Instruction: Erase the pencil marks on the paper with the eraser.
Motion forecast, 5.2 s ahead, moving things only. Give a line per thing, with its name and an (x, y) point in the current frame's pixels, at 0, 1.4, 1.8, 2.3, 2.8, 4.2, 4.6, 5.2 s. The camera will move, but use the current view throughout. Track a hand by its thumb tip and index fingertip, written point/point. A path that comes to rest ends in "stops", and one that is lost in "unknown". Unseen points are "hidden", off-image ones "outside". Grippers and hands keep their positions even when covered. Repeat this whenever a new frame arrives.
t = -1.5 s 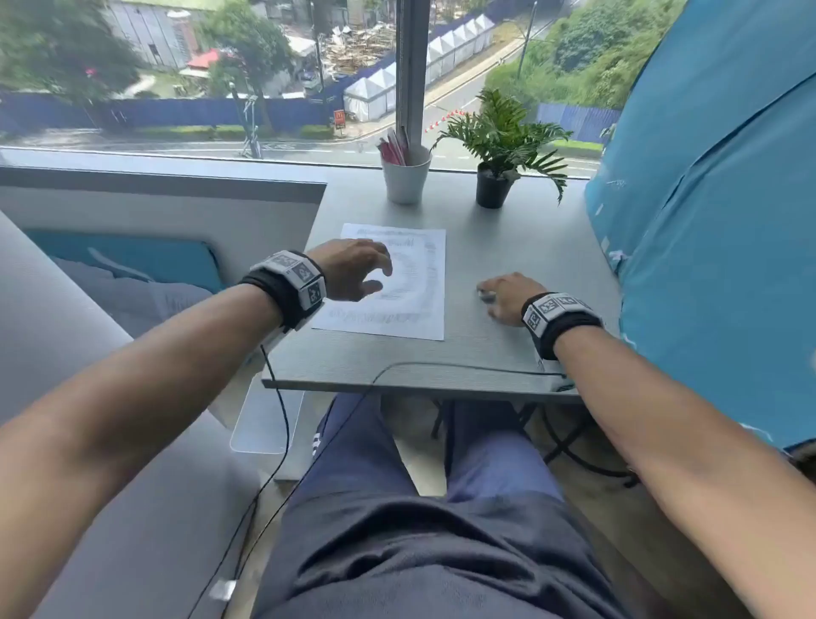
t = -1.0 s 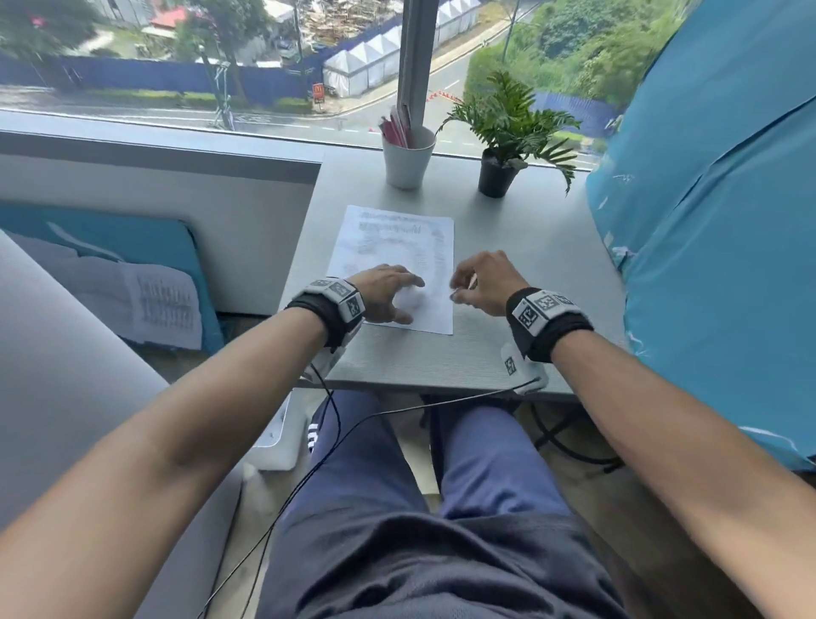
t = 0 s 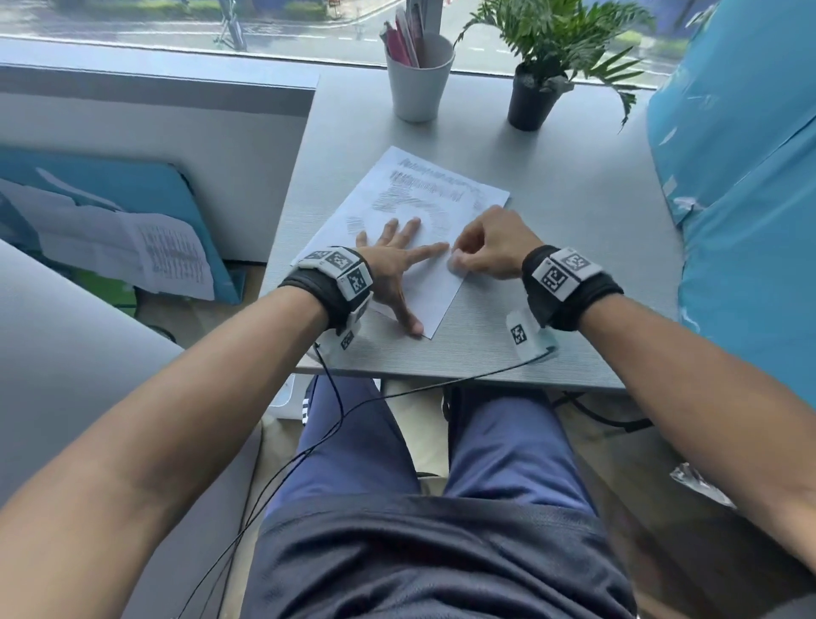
small white eraser: (454, 263) (426, 307) (443, 264) (421, 298) (437, 263) (433, 262) (449, 245) (471, 223)
left hand: (420, 338)/(445, 241) (417, 341)/(443, 242) (417, 341)/(442, 245) (417, 342)/(439, 242) (416, 343)/(441, 241) (417, 343)/(437, 240) (416, 345)/(436, 240) (461, 347)/(483, 289)
right hand: (454, 261)/(456, 263) (435, 306)/(436, 312) (448, 264)/(452, 265) (429, 298)/(444, 303) (442, 264)/(447, 267) (435, 261)/(438, 261) (431, 280)/(438, 284) (471, 228)/(470, 225)

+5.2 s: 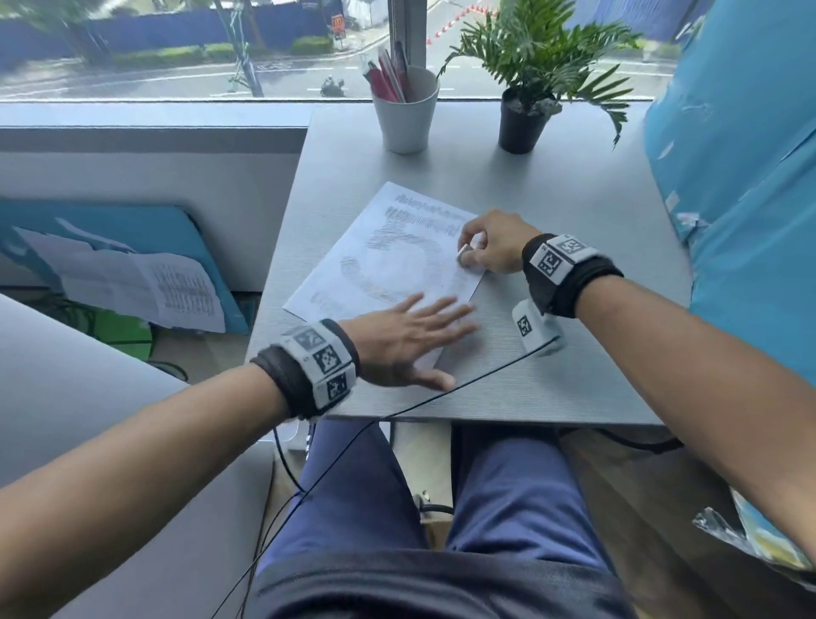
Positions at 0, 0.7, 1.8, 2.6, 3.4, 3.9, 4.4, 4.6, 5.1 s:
small white eraser: (463, 253) (462, 251) hidden (455, 271) (433, 328) (471, 272) (443, 319) (472, 278) hidden
left hand: (454, 386)/(476, 323) (444, 346)/(467, 300) (426, 362)/(444, 252) (416, 370)/(450, 259) (411, 374)/(452, 260) stops
right hand: (462, 258)/(462, 255) (460, 259)/(460, 253) (448, 281)/(457, 288) (459, 265)/(463, 268) (440, 329)/(447, 336) (474, 266)/(479, 268) (449, 324)/(459, 330) (474, 275)/(482, 279) (456, 306)/(465, 308)

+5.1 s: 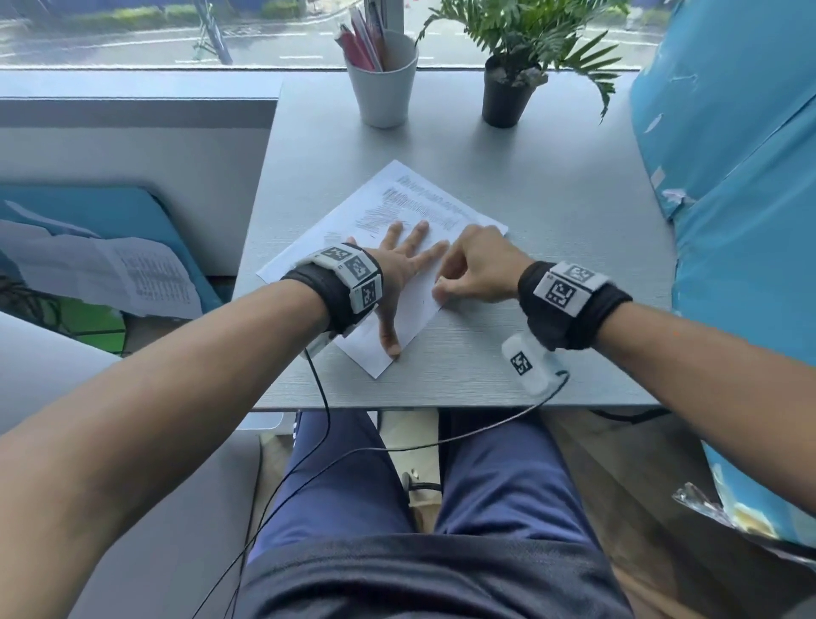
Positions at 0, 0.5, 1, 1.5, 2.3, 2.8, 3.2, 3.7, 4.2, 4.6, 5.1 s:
small white eraser: hidden hidden hidden hidden (433, 257) (428, 254) (400, 292) (423, 253) (391, 301) (389, 302) (420, 248)
left hand: (391, 362)/(440, 242) (389, 361)/(445, 247) (392, 363)/(447, 245) (396, 363)/(445, 247) (406, 309)/(399, 251) (388, 345)/(401, 246) (385, 350)/(406, 242) (386, 351)/(406, 242) (390, 352)/(406, 240) stops
right hand: (441, 292)/(450, 293) (454, 269)/(464, 273) (444, 269)/(451, 272) (426, 284)/(433, 293) (431, 258)/(432, 257) (427, 259)/(429, 256) (405, 294)/(412, 299) (425, 246)/(431, 249) (396, 309)/(409, 312) (395, 309)/(407, 311) (423, 245)/(430, 246)

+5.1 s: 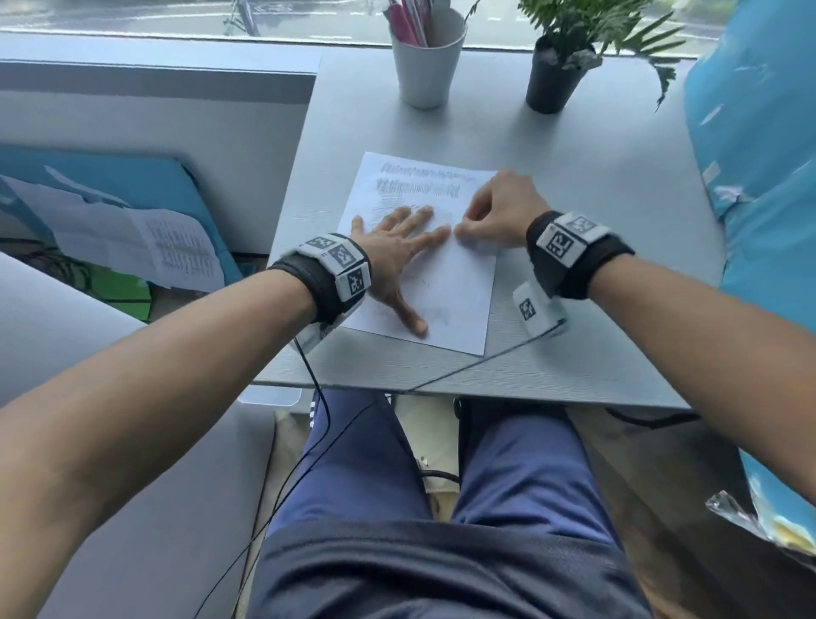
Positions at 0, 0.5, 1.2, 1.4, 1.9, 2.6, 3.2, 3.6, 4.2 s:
small white eraser: (458, 232) hidden hidden hidden hidden hidden (450, 233) (438, 259) (471, 241)
left hand: (424, 338)/(445, 226) (426, 339)/(443, 227) (424, 343)/(442, 228) (423, 343)/(441, 224) (424, 346)/(433, 220) (426, 345)/(434, 216) (424, 345)/(438, 222) (426, 346)/(438, 221) (436, 276)/(432, 222)
right hand: (460, 229)/(468, 231) (439, 264)/(452, 269) (443, 245)/(456, 252) (446, 243)/(455, 245) (437, 262)/(453, 268) (424, 277)/(436, 277) (450, 229)/(460, 231) (440, 255)/(453, 259) (467, 244)/(473, 239)

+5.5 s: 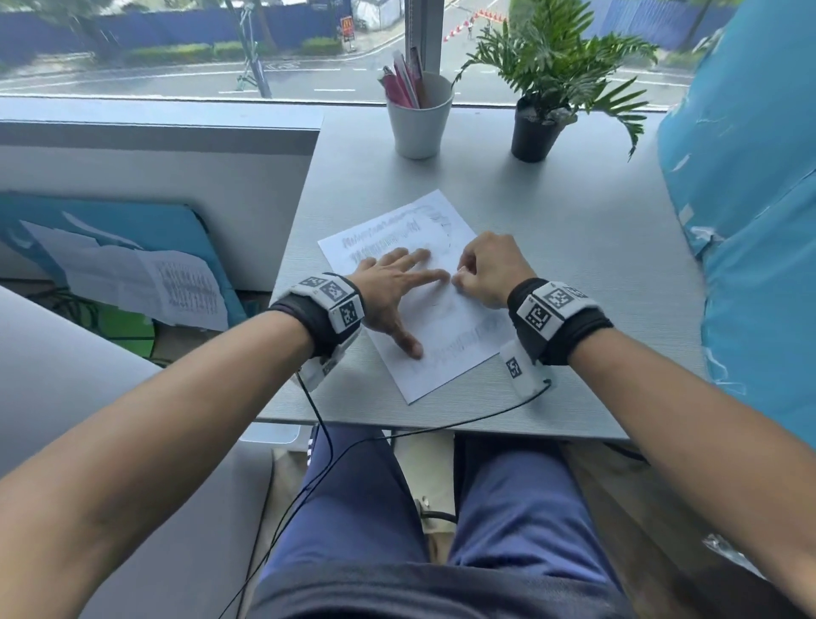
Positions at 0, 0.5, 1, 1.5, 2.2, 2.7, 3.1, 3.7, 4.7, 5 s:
small white eraser: (455, 279) hidden hidden hidden hidden (442, 329) (447, 322) (450, 321) (457, 323) (457, 323)
left hand: (420, 357)/(446, 272) (423, 361)/(446, 270) (423, 365)/(447, 271) (433, 360)/(450, 266) (433, 366)/(452, 266) (433, 370)/(459, 269) (431, 369)/(457, 270) (429, 374)/(459, 274) stops
right hand: (454, 276)/(459, 279) (436, 303)/(444, 307) (446, 287)/(457, 291) (451, 300)/(460, 304) (460, 280)/(470, 281) (448, 326)/(453, 322) (449, 324)/(457, 318) (452, 321)/(460, 316) (462, 319)/(469, 316) (459, 322)/(466, 319)

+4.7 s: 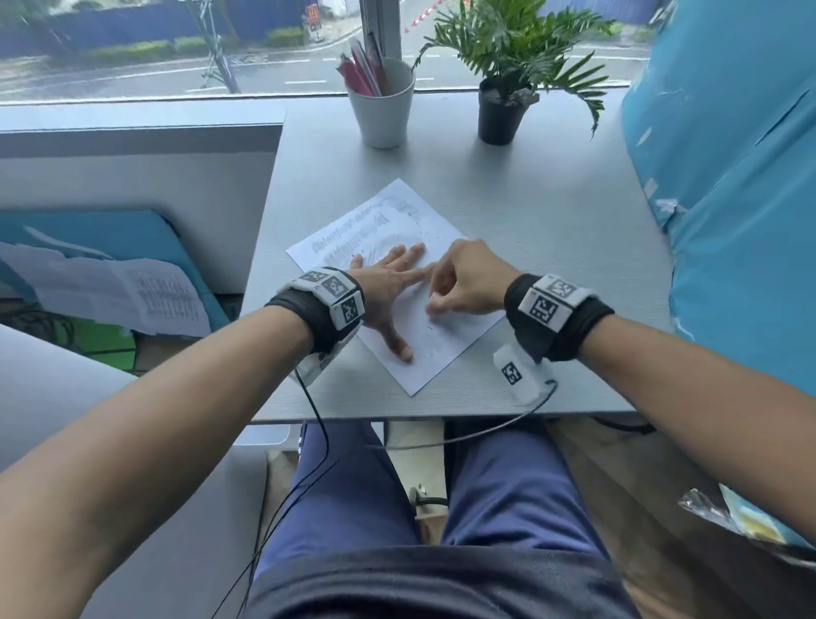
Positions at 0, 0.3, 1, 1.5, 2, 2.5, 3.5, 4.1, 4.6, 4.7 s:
small white eraser: (431, 310) (431, 311) (469, 276) (469, 276) (442, 267) (423, 303) (481, 274) (473, 269) (482, 257) (473, 262)
left hand: (407, 362)/(435, 262) (405, 363)/(435, 262) (451, 371)/(472, 312) (438, 355)/(452, 286) (429, 355)/(436, 254) (432, 356)/(434, 254) (435, 321)/(417, 247) (430, 306)/(419, 248) (451, 346)/(463, 252) (450, 346)/(464, 252)
right hand: (436, 306)/(443, 303) (433, 310)/(440, 305) (466, 275)/(472, 275) (464, 276)/(473, 274) (438, 267)/(445, 263) (423, 304)/(437, 308) (481, 274)/(485, 271) (467, 271)/(474, 265) (482, 258)/(484, 254) (472, 265)/(475, 261)

